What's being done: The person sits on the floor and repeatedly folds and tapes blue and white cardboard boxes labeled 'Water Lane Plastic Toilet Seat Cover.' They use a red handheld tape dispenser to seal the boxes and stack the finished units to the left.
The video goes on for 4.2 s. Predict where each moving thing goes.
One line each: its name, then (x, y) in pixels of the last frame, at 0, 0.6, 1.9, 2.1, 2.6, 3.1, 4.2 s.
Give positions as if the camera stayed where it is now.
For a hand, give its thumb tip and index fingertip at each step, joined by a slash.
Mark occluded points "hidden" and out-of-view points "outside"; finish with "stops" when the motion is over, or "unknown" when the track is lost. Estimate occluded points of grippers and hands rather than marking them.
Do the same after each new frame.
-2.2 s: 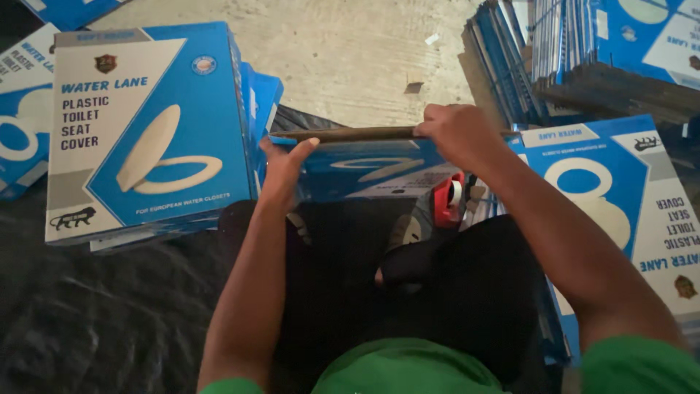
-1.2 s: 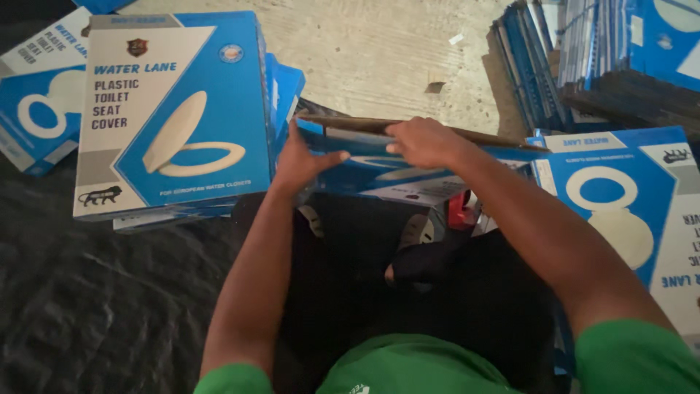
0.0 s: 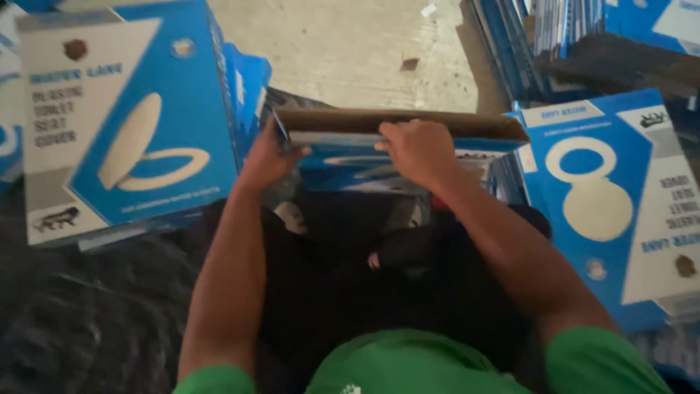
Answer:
left hand: (311, 150)/(291, 107) (315, 153)/(302, 118) (321, 143)/(298, 116) (322, 146)/(295, 119) (299, 125)/(269, 114) (314, 126)/(282, 109) (315, 132)/(280, 103)
right hand: (376, 145)/(389, 137) (407, 146)/(430, 123) (484, 156)/(505, 126) (487, 156)/(509, 126) (488, 146)/(512, 124) (481, 139)/(494, 120) (401, 151)/(416, 125)

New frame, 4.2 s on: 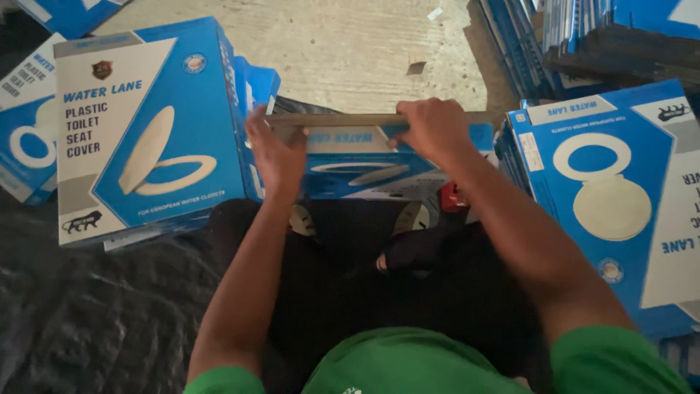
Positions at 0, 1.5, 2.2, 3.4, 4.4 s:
blue and white toilet seat cover box: (374, 155) (380, 156) (377, 153) (379, 161) (357, 151)
left hand: (305, 134)/(268, 106) (359, 165)/(364, 122) (352, 151)/(362, 118) (371, 185)/(369, 128) (265, 131)/(247, 121)
right hand: (390, 147)/(403, 121) (386, 165)/(378, 123) (427, 142)/(442, 99) (476, 128)/(461, 120) (452, 129)/(464, 121)

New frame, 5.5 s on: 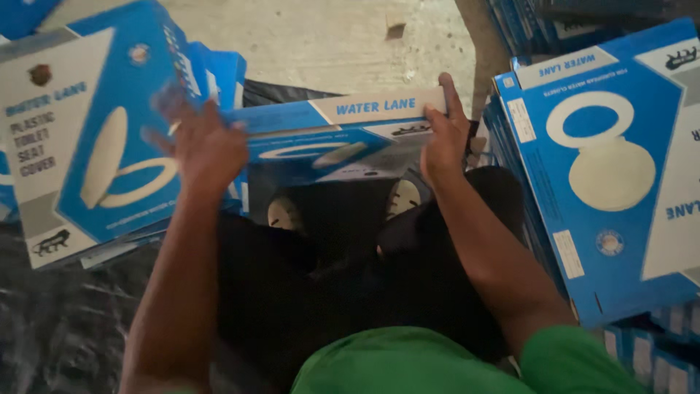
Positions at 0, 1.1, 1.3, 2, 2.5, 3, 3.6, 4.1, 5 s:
blue and white toilet seat cover box: (337, 134) (312, 144) (308, 144) (320, 135) (343, 128) (340, 127) (324, 134) (325, 126) (316, 140)
left hand: (254, 131)/(220, 99) (392, 138)/(383, 98) (398, 136)/(389, 91) (390, 134)/(397, 90) (393, 136)/(403, 95) (394, 134)/(402, 92) (383, 136)/(390, 92) (378, 131)/(386, 88) (393, 130)/(403, 88)
right hand: (429, 110)/(439, 77) (413, 124)/(396, 93) (412, 126)/(395, 93) (457, 199)/(462, 196) (435, 174)/(435, 176) (433, 177)/(439, 180) (434, 184)/(434, 181) (431, 189)/(429, 190) (460, 135)/(455, 134)

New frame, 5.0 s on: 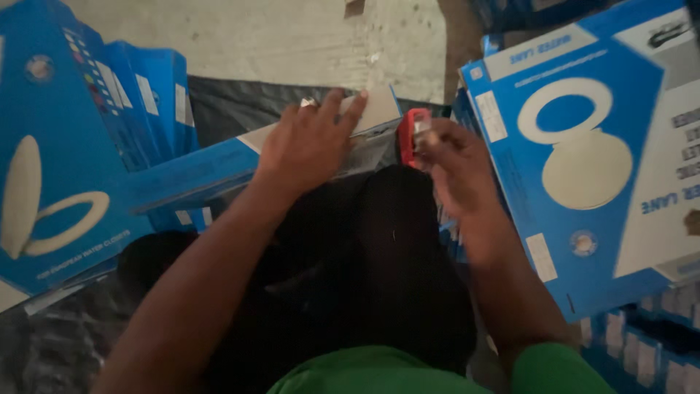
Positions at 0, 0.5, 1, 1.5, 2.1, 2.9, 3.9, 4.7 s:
blue and white toilet seat cover box: (262, 162) (256, 169) (264, 167) (265, 163) (270, 155) (274, 160) (291, 162) (285, 112)
left hand: (353, 142)/(360, 93) (354, 136)/(360, 89) (349, 129)/(362, 88) (349, 129)/(387, 94) (368, 138)/(378, 96) (371, 140)/(349, 105) (243, 187)/(244, 135) (234, 144)/(216, 102)
right hand: (430, 142)/(425, 140) (398, 121)/(394, 129) (392, 119)/(392, 132) (388, 116)/(388, 131) (391, 129)/(413, 118) (385, 85)/(397, 71) (382, 116)/(356, 82) (421, 170)/(429, 167)

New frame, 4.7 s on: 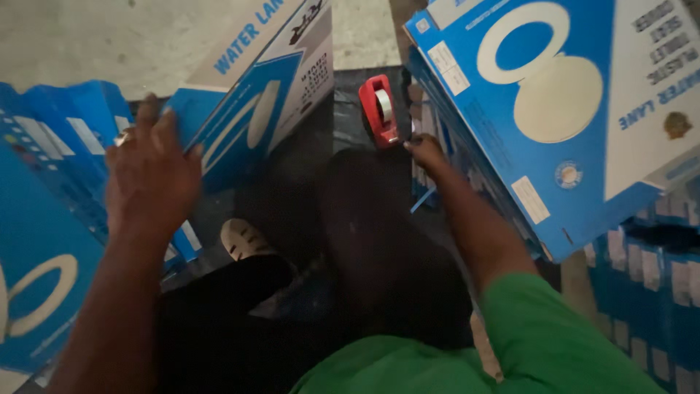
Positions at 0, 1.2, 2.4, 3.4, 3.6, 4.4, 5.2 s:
blue and white toilet seat cover box: (246, 104) (249, 109) (242, 119) (235, 111) (221, 115) (222, 108) (249, 104)
left hand: (200, 148)/(170, 107) (211, 152)/(184, 131) (198, 159)/(179, 138) (210, 176)/(190, 149) (198, 177)/(172, 153) (199, 172)/(169, 158) (201, 175)/(178, 147)
right hand: (404, 144)/(411, 139) (391, 126)/(393, 130) (389, 153)/(393, 153) (227, 134)/(238, 138) (221, 127)/(228, 126) (205, 148)/(209, 151) (223, 148)/(238, 110)

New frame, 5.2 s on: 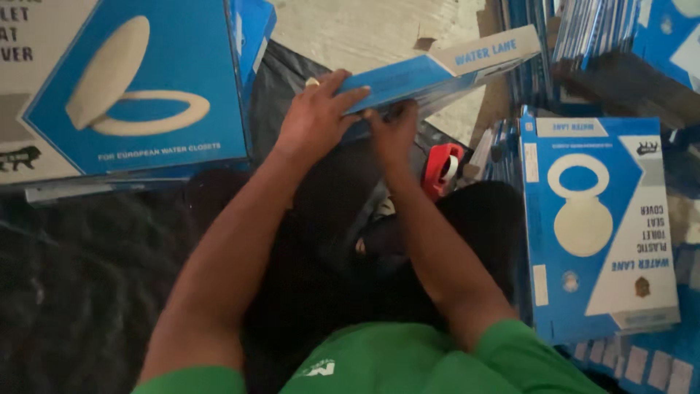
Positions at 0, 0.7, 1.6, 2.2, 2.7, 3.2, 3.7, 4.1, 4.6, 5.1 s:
blue and white toilet seat cover box: (427, 85) (426, 78) (413, 95) (443, 82) (462, 80) (446, 86) (441, 82) (433, 82) (447, 77) (432, 81)
left hand: (355, 110)/(365, 80) (356, 115)/(357, 81) (361, 114)/(349, 74) (407, 84)/(414, 58) (425, 83)/(427, 68) (417, 84)/(422, 70) (413, 79)/(417, 66) (404, 81)/(410, 64) (409, 87)/(414, 66) (421, 94)/(428, 73)
right hand: (367, 102)/(394, 84) (366, 107)/(367, 77) (410, 93)/(406, 54) (487, 138)/(488, 137) (431, 171)/(433, 171) (430, 167)/(434, 169) (438, 167)/(435, 169) (424, 184)/(423, 185) (429, 193)/(427, 200) (493, 93)/(486, 94)

